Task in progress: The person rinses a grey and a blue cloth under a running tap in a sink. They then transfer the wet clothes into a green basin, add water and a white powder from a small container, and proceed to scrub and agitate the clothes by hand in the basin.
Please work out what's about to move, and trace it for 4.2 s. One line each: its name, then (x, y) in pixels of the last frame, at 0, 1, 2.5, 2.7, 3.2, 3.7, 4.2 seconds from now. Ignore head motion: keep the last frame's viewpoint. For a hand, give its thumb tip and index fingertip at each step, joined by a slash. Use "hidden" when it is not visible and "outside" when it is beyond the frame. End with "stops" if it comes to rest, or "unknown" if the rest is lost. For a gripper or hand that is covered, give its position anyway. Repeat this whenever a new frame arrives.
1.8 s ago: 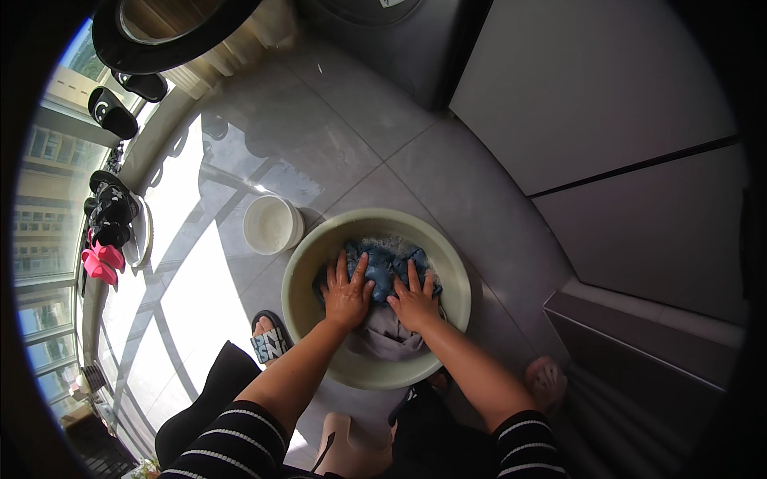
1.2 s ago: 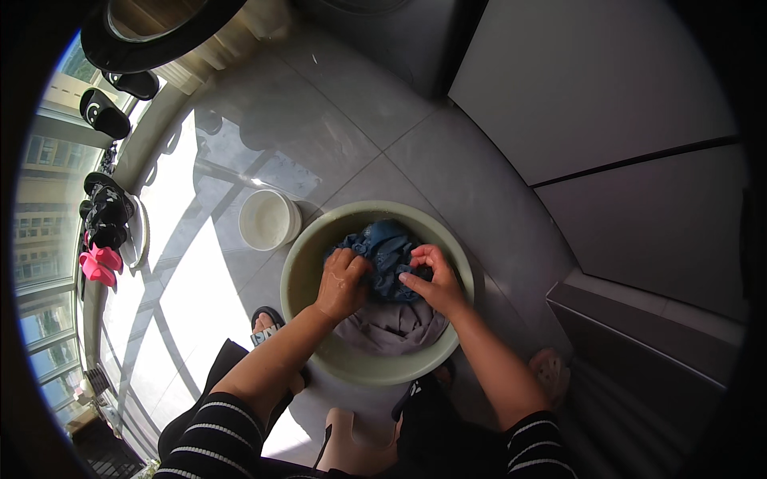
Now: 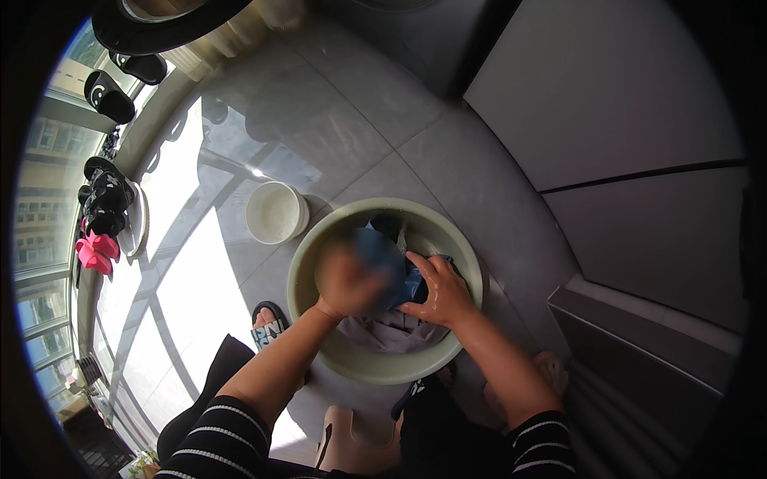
blue cloth: (386, 268) (392, 279) (383, 260) (379, 250) (383, 251) (382, 243) (385, 268)
left hand: (379, 279)/(368, 260) (366, 283)/(358, 266) (373, 266)/(372, 258) (370, 259)/(365, 259) (381, 280)/(380, 263) (366, 259)/(365, 250) (368, 287)/(364, 278)
right hand: (403, 301)/(411, 256) (409, 298)/(412, 265) (403, 275)/(393, 263) (400, 258)/(396, 252) (400, 297)/(406, 264) (405, 263)/(401, 246) (397, 302)/(398, 288)

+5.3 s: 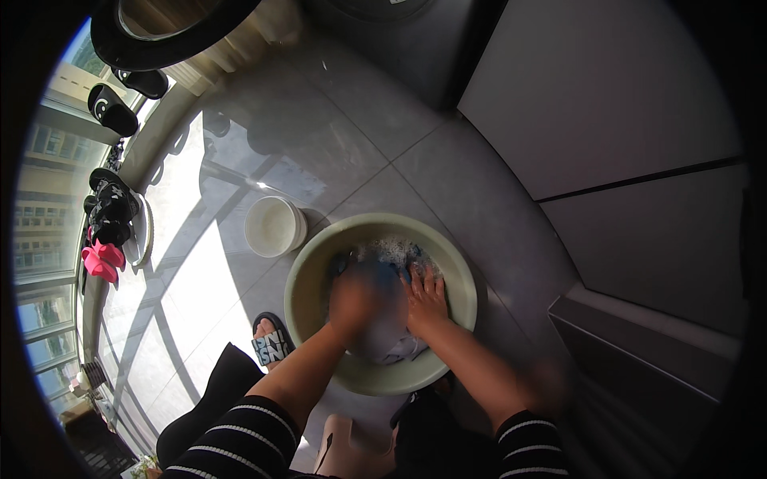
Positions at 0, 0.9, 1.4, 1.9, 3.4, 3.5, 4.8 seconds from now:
blue cloth: (383, 273) (377, 306) (375, 293) hidden (321, 350) (322, 341) (337, 364)
left hand: (388, 294)/(374, 274) (372, 321)/(366, 291) (355, 279)/(352, 270) (374, 330)/(358, 298) (362, 304)/(393, 312) (358, 305)/(383, 304) (348, 335)/(365, 343)
right hand: (397, 305)/(401, 276) (384, 339)/(391, 318) (389, 298)/(395, 283) (407, 319)/(426, 299) (335, 387)/(368, 399) (346, 366)/(375, 380) (331, 386)/(347, 398)

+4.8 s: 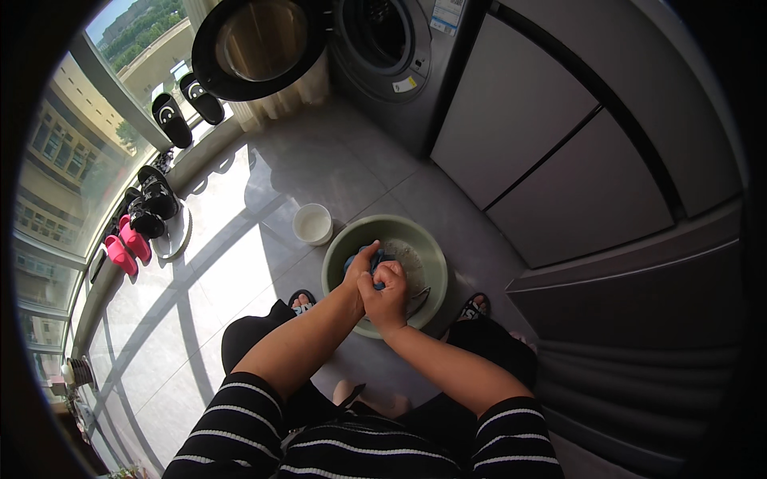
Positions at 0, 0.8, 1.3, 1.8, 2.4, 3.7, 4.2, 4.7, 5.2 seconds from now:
blue cloth: (376, 266) (390, 266) (385, 270) (373, 267) (373, 272) (376, 254) (391, 260) (402, 253) (406, 240)
left hand: (381, 254)/(389, 261) (375, 252)/(400, 264) (363, 228)/(389, 237) (390, 249)/(401, 261) (388, 266)/(397, 270) (346, 215)/(376, 223) (359, 214)/(395, 218) (362, 198)/(373, 218) (370, 176)/(390, 195)
right hand: (376, 270)/(383, 280) (413, 262)/(410, 250) (413, 267)/(404, 263) (403, 259)/(410, 273) (387, 269)/(396, 280) (405, 262)/(421, 279) (426, 253)/(392, 268) (446, 223)/(437, 218) (439, 198)/(433, 195)

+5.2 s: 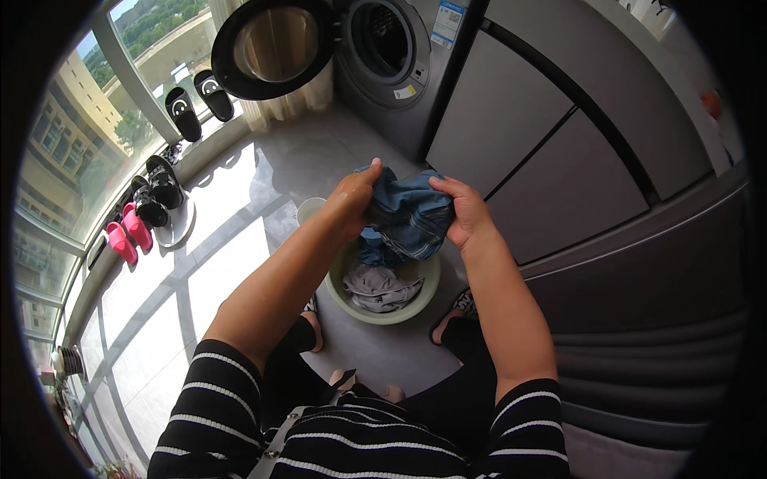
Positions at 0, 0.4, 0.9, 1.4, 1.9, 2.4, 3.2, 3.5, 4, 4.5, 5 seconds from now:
blue cloth: (405, 217) (386, 267) (384, 268) (383, 271) (380, 262) (380, 261) (388, 266) (388, 269) (381, 270) (387, 256) (393, 263)
left hand: (376, 162)/(392, 180) (367, 283)/(360, 292) (369, 264)/(367, 261) (367, 295)/(360, 296) (321, 213)/(316, 208) (322, 235)/(319, 232) (381, 265)/(379, 265) (385, 263)/(385, 252) (366, 314)/(368, 308) (369, 245)/(389, 258) (373, 250)/(381, 240)
right hand: (434, 180)/(428, 178) (404, 281)/(406, 277) (400, 284)/(410, 272) (412, 237)/(413, 235) (407, 255)/(411, 247) (405, 257)/(406, 252) (402, 289)/(405, 284) (398, 290)/(401, 286) (391, 305)/(393, 293) (404, 278)/(398, 272) (427, 245)/(421, 249)

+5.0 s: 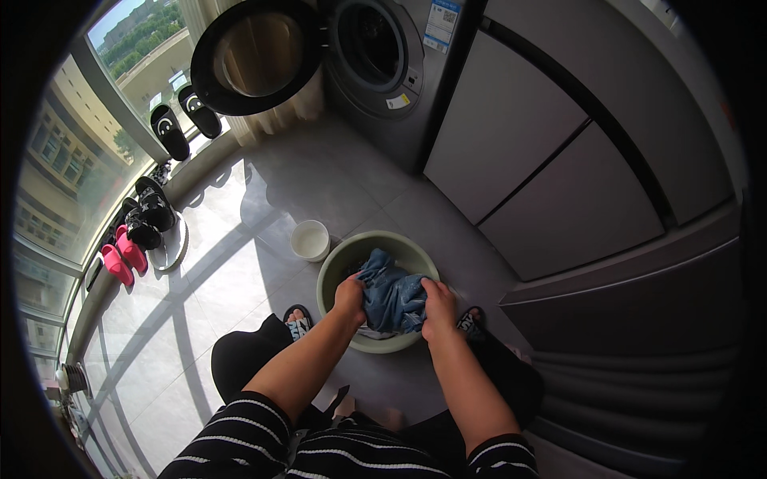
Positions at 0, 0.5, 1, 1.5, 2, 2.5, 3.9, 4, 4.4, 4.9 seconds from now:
blue cloth: (391, 295) (386, 283) (387, 283) (386, 285) (381, 286) (385, 292) (386, 290) (388, 285) (384, 285) (377, 286)
left hand: (370, 281)/(377, 269) (379, 275)/(385, 284) (379, 284)/(387, 288) (378, 286)/(387, 289) (378, 286)/(386, 290) (384, 287)/(394, 291) (357, 264)/(388, 267) (363, 269)/(392, 276) (376, 281)/(394, 290) (383, 294)/(392, 296)
right hand: (426, 277)/(420, 280) (376, 288)/(384, 296) (388, 285)/(390, 296) (378, 292)/(386, 296) (385, 287)/(392, 295) (395, 284)/(399, 294) (406, 287)/(409, 280) (387, 295)/(395, 288) (376, 308)/(385, 310) (384, 301)/(390, 305)

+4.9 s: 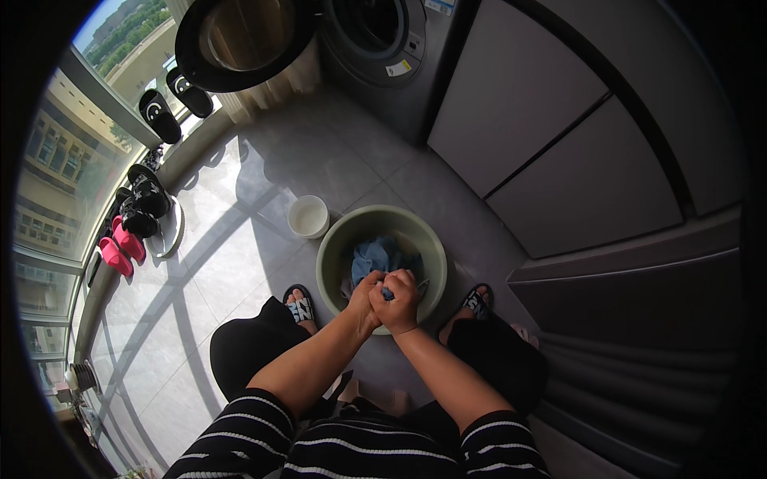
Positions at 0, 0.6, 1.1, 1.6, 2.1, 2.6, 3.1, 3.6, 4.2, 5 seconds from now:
blue cloth: (379, 267) (385, 264) (382, 261) (379, 263) (395, 274) (378, 275) (389, 266) (381, 268) (388, 268) (388, 265)
left hand: (386, 274)/(395, 276) (376, 277)/(387, 275) (389, 276)/(399, 277) (385, 273)/(396, 275) (371, 247)/(392, 251) (351, 240)/(382, 243) (377, 263)/(384, 251) (372, 260)/(385, 263) (379, 260)/(393, 264) (381, 265)/(396, 270)
right hand: (386, 284)/(393, 288) (359, 293)/(366, 299) (388, 270)/(393, 280) (374, 282)/(380, 286) (429, 251)/(410, 262) (374, 303)/(375, 294) (403, 269)/(410, 266) (367, 294)/(376, 294) (385, 278)/(393, 279) (378, 276)/(387, 276)

